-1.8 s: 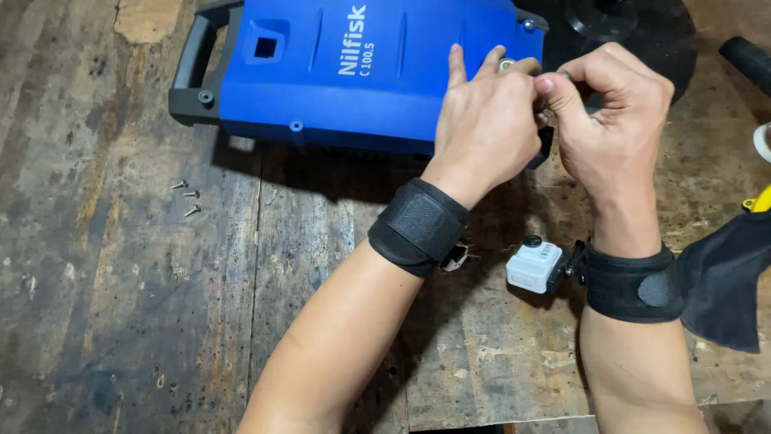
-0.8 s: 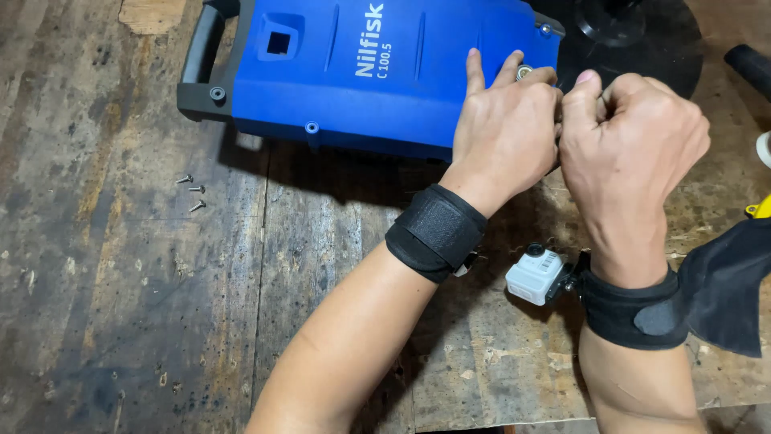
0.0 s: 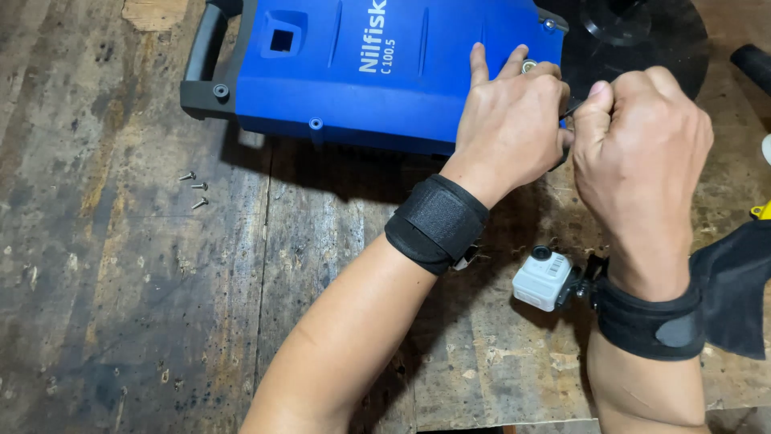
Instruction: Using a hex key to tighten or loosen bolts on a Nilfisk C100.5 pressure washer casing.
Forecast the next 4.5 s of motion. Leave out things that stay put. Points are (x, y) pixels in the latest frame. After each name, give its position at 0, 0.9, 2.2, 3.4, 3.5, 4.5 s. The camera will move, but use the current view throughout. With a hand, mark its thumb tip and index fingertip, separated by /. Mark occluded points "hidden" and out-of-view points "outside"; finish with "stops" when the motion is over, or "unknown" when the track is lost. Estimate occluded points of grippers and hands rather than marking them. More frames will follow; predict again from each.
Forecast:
L-shaped metal hex key: (571, 111) (584, 86) (577, 111) (579, 109) (579, 109) (568, 92)
left hand: (563, 133)/(554, 115) (556, 139)/(549, 104) (549, 139)/(552, 94) (548, 115)/(539, 107) (547, 120)/(538, 107) (545, 134)/(536, 114)
right hand: (598, 91)/(613, 124) (582, 109)/(583, 81) (590, 122)/(592, 111) (605, 126)/(600, 113) (601, 125)/(598, 109) (593, 76)/(601, 75)

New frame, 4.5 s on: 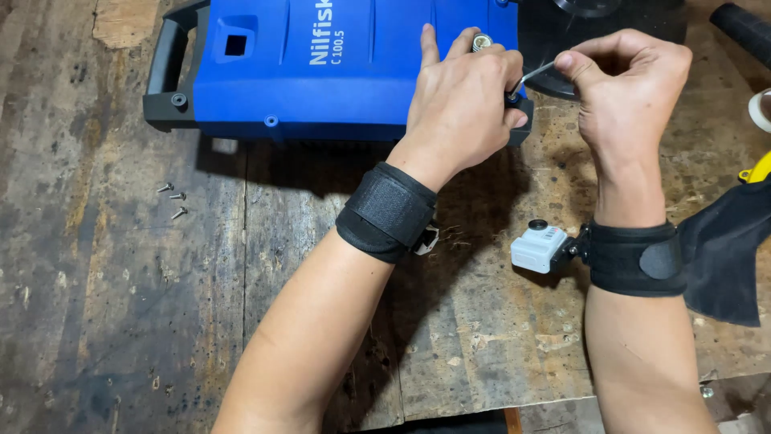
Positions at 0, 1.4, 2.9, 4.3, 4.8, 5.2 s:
L-shaped metal hex key: (538, 70) hidden hidden (549, 68) (522, 58) (528, 71)
left hand: (516, 116)/(504, 96) (510, 119)/outside (514, 173)/outside (493, 155)/(511, 86) (508, 159)/outside (517, 173)/outside
right hand: (562, 52)/(570, 49) (518, 120)/(507, 65) (493, 121)/(516, 104) (595, 68)/(591, 58) (494, 97)/(516, 22) (501, 115)/(501, 67)

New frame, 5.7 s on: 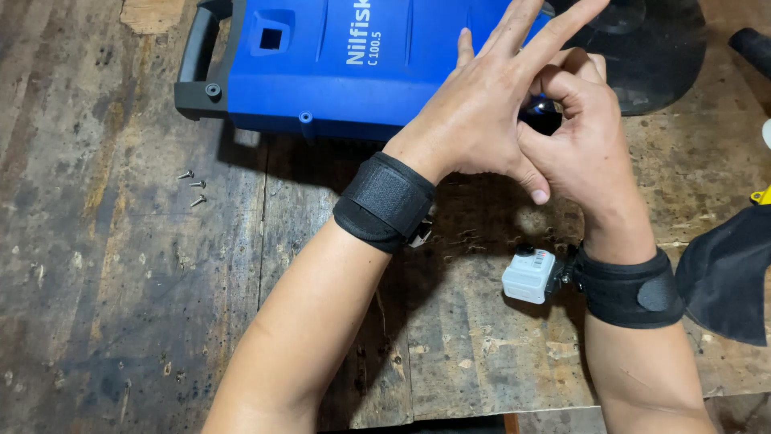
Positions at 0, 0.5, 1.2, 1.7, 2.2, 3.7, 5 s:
L-shaped metal hex key: (564, 97) (569, 113) (574, 75) (547, 76) hidden hidden (580, 69)
left hand: (534, 187)/(591, 7) (535, 181)/(591, 3) (540, 180)/(592, 8) (540, 180)/(590, 6) (539, 182)/(589, 4) (549, 181)/(586, 1) (553, 183)/(595, 5)
right hand: (507, 125)/(523, 104) (575, 153)/(593, 90) (610, 76)/(606, 65) (524, 116)/(529, 65) (531, 135)/(550, 112) (509, 116)/(529, 73) (604, 98)/(585, 72)

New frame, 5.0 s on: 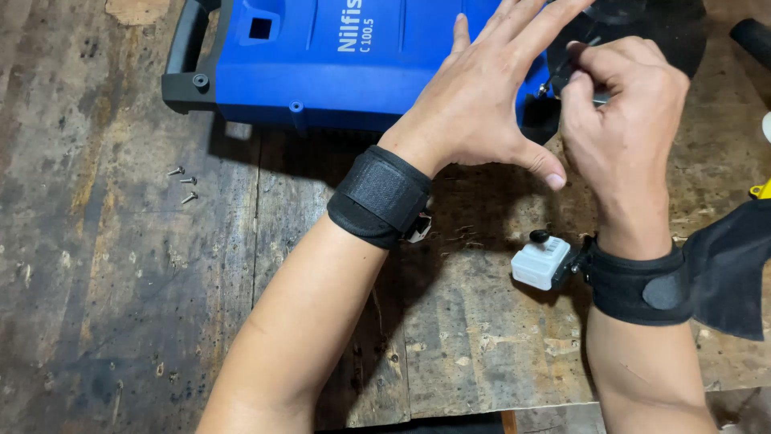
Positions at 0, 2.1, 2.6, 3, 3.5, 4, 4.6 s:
L-shaped metal hex key: (570, 60) (439, 405) (474, 341) (505, 285) (546, 211) (564, 128) (578, 91)
left hand: (543, 177)/outside (578, 161)/(561, 57) (564, 149)/(573, 34) unknown
right hand: (594, 91)/(576, 64) (552, 235)/(581, 198) outside/(444, 423) outside/(464, 433) (587, 226)/(583, 214) (609, 95)/(617, 104) (600, 92)/(579, 73)

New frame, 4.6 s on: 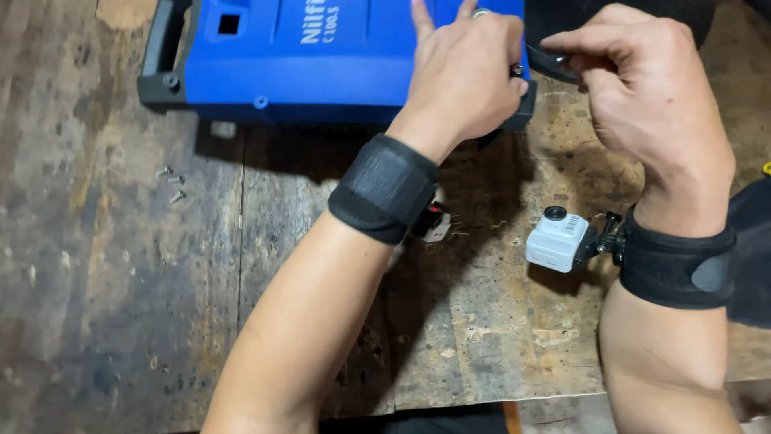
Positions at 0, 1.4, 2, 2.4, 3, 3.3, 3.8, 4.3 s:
L-shaped metal hex key: (554, 59) hidden hidden (568, 61) (561, 50) (565, 52) (550, 38) (539, 32)
left hand: (516, 84)/(509, 62) (527, 73)/(516, 58) (531, 71)/(532, 45) (519, 75)/(535, 53) (517, 78)/(518, 63) (521, 80)/(539, 46) (520, 84)/(529, 56) (526, 76)/(525, 63)
right hand: (584, 59)/(560, 41) (550, 56)/(542, 52) (547, 56)/(548, 32) (558, 68)/(559, 48) (590, 60)/(589, 50) (586, 61)/(586, 47) (572, 35)/(569, 18) (546, 46)/(543, 20)

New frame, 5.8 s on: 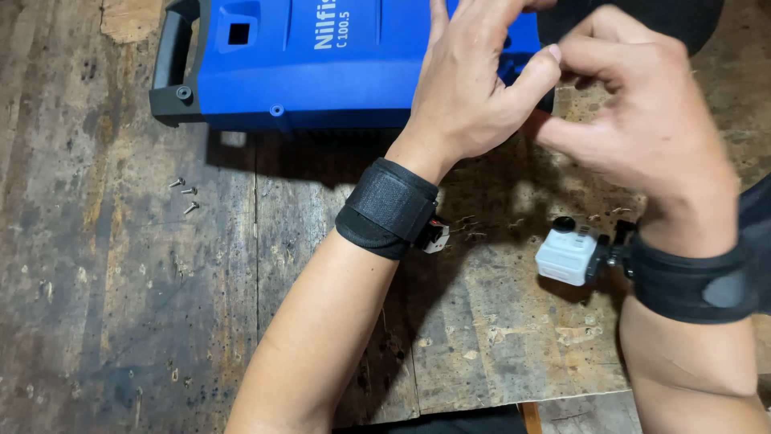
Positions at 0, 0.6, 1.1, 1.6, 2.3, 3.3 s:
L-shaped metal hex key: hidden (566, 43) (557, 41) (587, 13) (581, 21) (576, 26)
left hand: (551, 59)/outside (525, 68)/(524, 59) (531, 65)/(517, 59) (540, 67)/(530, 50) (552, 65)/(524, 52) (540, 62)/(527, 54)
right hand: (545, 110)/(555, 63) (602, 50)/(598, 41) (612, 58)/(587, 42) (603, 47)/(591, 32) (653, 62)/(645, 51) (611, 37)/(601, 20)

